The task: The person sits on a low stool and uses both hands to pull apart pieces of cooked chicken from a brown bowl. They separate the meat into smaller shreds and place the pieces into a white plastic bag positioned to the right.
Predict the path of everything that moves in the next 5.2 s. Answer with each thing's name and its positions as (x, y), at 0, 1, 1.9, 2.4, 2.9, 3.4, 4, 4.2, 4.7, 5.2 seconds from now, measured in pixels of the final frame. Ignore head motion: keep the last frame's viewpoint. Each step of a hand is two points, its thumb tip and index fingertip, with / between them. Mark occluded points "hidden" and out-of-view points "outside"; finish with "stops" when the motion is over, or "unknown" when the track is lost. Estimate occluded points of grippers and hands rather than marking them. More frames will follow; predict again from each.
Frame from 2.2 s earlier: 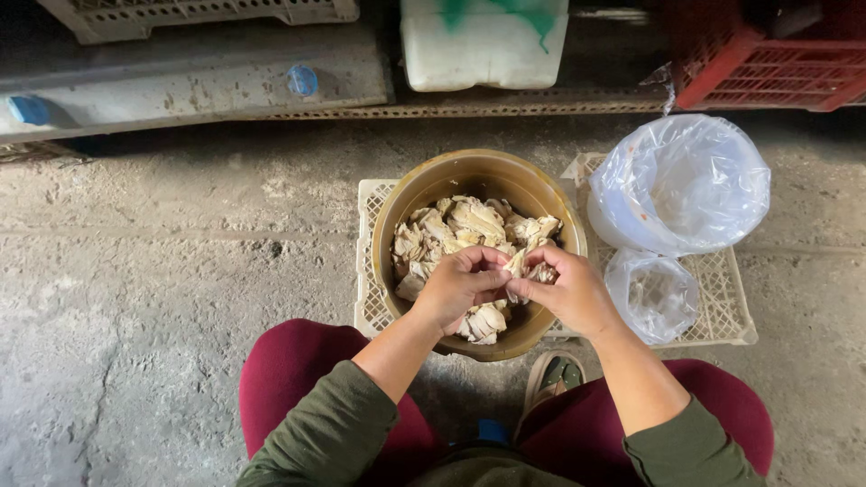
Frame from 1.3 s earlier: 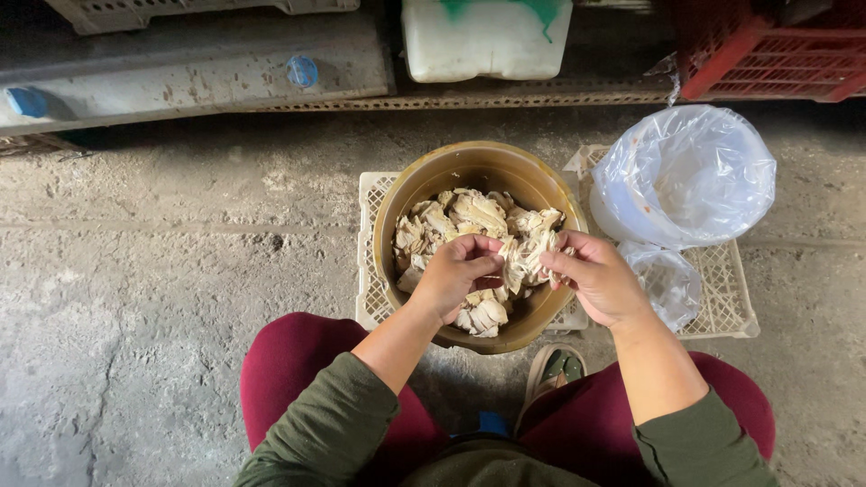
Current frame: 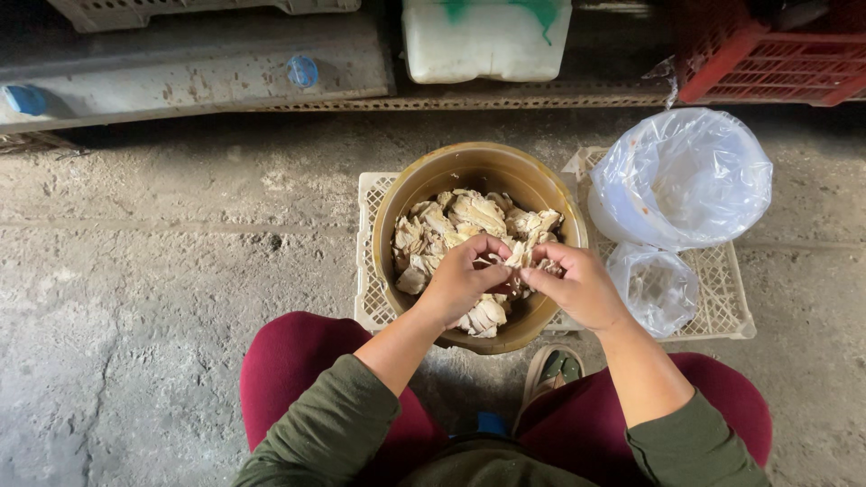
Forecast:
shredded cooked chicken piece: (528, 261) (533, 263) (534, 266) (534, 269) (535, 266) (555, 264) (540, 267) (547, 269) (529, 264) (532, 262)
right hand: (525, 274)/(522, 265) (523, 279)/(518, 263) (520, 278)/(518, 267) (526, 285)/(523, 270) (525, 283)/(525, 268) (553, 263)/(552, 258) (537, 273)/(538, 262) (542, 273)/(536, 258) (521, 277)/(516, 263) (524, 276)/(529, 264)

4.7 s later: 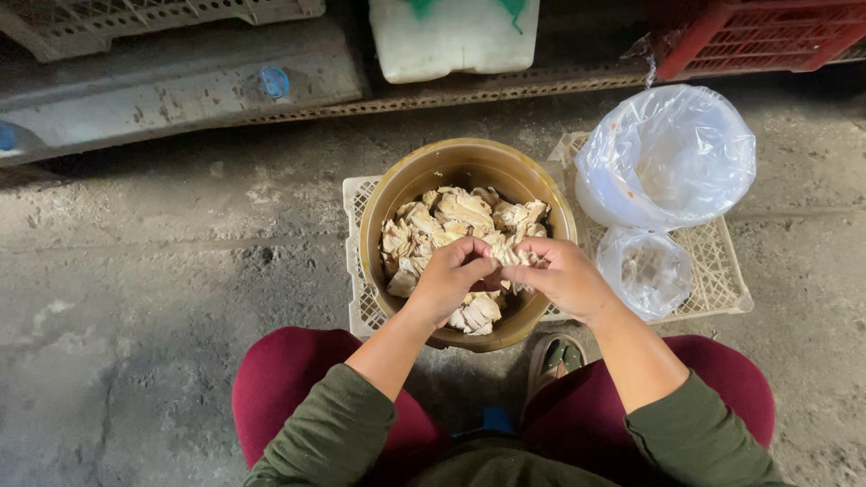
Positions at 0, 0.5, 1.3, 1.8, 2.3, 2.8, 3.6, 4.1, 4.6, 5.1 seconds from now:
shredded cooked chicken piece: (514, 258) (514, 257) (743, 184) (643, 167) stops
small cooked chicken piece: (476, 313) (476, 313) (476, 313) (476, 313) (480, 307) (505, 251) (500, 235) (531, 232) (515, 245) (500, 247)
left hand: (492, 260)/(491, 259) (494, 269)/(506, 258) (488, 260)/(485, 234) (458, 239)/(455, 219) (452, 239)/(449, 222) (478, 250)/(485, 242) (478, 244)/(473, 224) (472, 267)/(454, 248) (499, 253)/(499, 237) (497, 254)/(497, 239)
right hand: (509, 272)/(503, 258) (512, 271)/(517, 257) (724, 180)/(742, 173) (574, 221)/(576, 202) (486, 316)/(482, 300) (514, 276)/(502, 238) (520, 249)/(518, 236) (538, 230)/(531, 220) (514, 247)/(512, 231) (511, 252)/(511, 242)

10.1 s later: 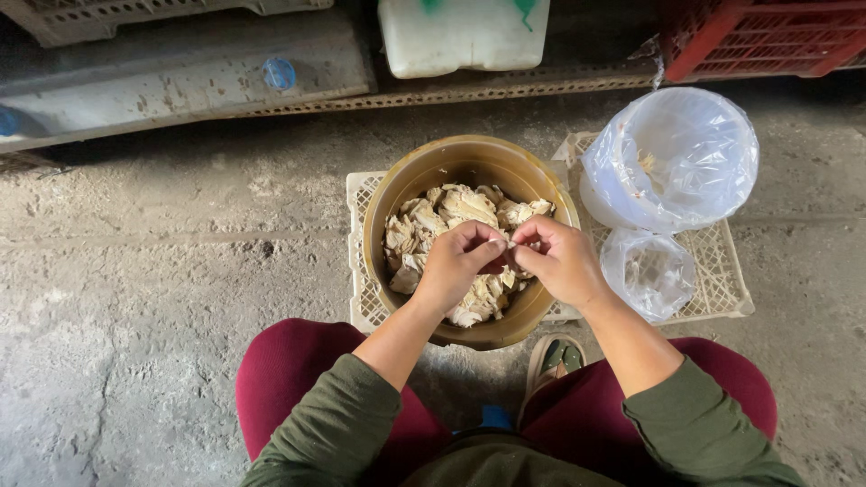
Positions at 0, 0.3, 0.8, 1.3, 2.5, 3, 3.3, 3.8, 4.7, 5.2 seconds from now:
right hand: (518, 251)/(516, 242) (516, 240)/(515, 235) (527, 234)/(528, 227) (507, 255)/(509, 238) (512, 256)/(509, 249) (516, 248)/(511, 244) (531, 234)/(526, 227) (513, 250)/(508, 242) (522, 246)/(502, 237) (512, 248)/(504, 238)

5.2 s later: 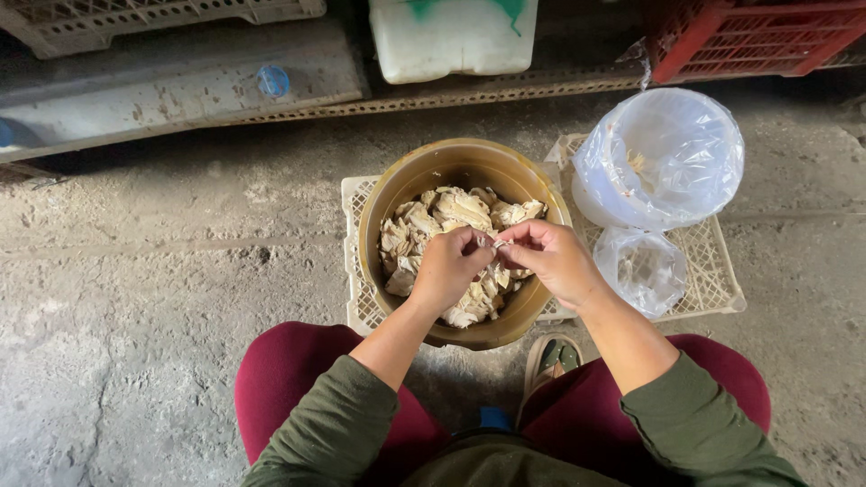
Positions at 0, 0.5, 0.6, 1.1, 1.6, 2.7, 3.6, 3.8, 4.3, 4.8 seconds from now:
small cooked chicken piece: (495, 243) (507, 245) (516, 244) (511, 251) (692, 174) hidden hidden hidden hidden hidden
cooked chicken chunk: hidden hidden hidden hidden hidden (479, 233) (491, 241) (493, 238) (540, 233) (516, 236)
left hand: (489, 252)/(488, 248) (490, 253)/(490, 250) (489, 252)/(489, 247) (498, 258)/(504, 239) (469, 234)/(476, 217) (484, 241)/(483, 212) (493, 254)/(494, 239) (491, 248)/(492, 235) (461, 246)/(450, 231) (487, 254)/(487, 219)
right hand: (507, 250)/(500, 241) (521, 246)/(518, 238) (527, 243)/(524, 234) (521, 235)/(499, 239) (688, 173)/(696, 159) (497, 265)/(499, 224) (501, 258)/(508, 234) (507, 251)/(513, 232) (549, 227)/(546, 214) (525, 246)/(516, 218)

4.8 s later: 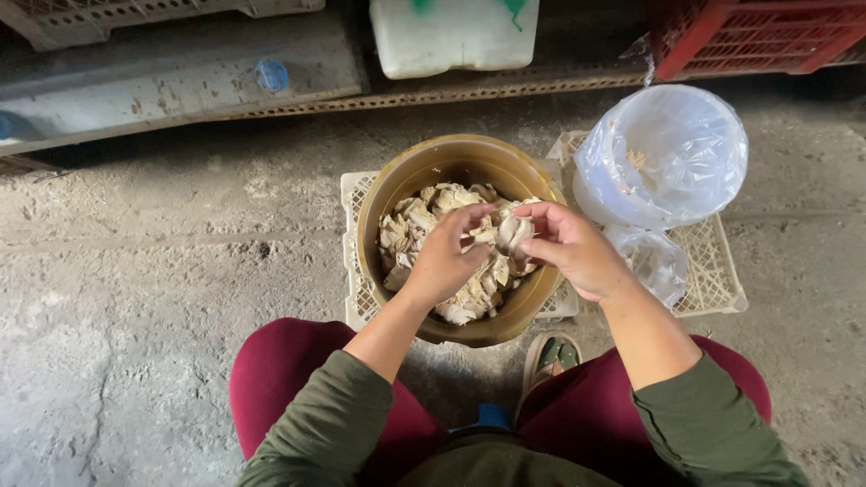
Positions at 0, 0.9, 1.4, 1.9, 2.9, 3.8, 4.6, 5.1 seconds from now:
cooked chicken chunk: (514, 233) (501, 232) (487, 233) (494, 237) (501, 235) (502, 234) (502, 238) (522, 233)
left hand: (485, 250)/(485, 215) (491, 241)/(494, 229) (501, 248)/(492, 228) (490, 246)/(490, 226) (492, 251)/(488, 229) (495, 249)/(495, 227) (500, 256)/(499, 238) (491, 249)/(489, 234)
right hand: (523, 242)/(515, 214) (525, 233)/(524, 227) (512, 250)/(506, 238) (524, 241)/(524, 237) (526, 237)/(522, 230) (523, 246)/(520, 237) (510, 255)/(510, 242) (543, 234)/(537, 226)

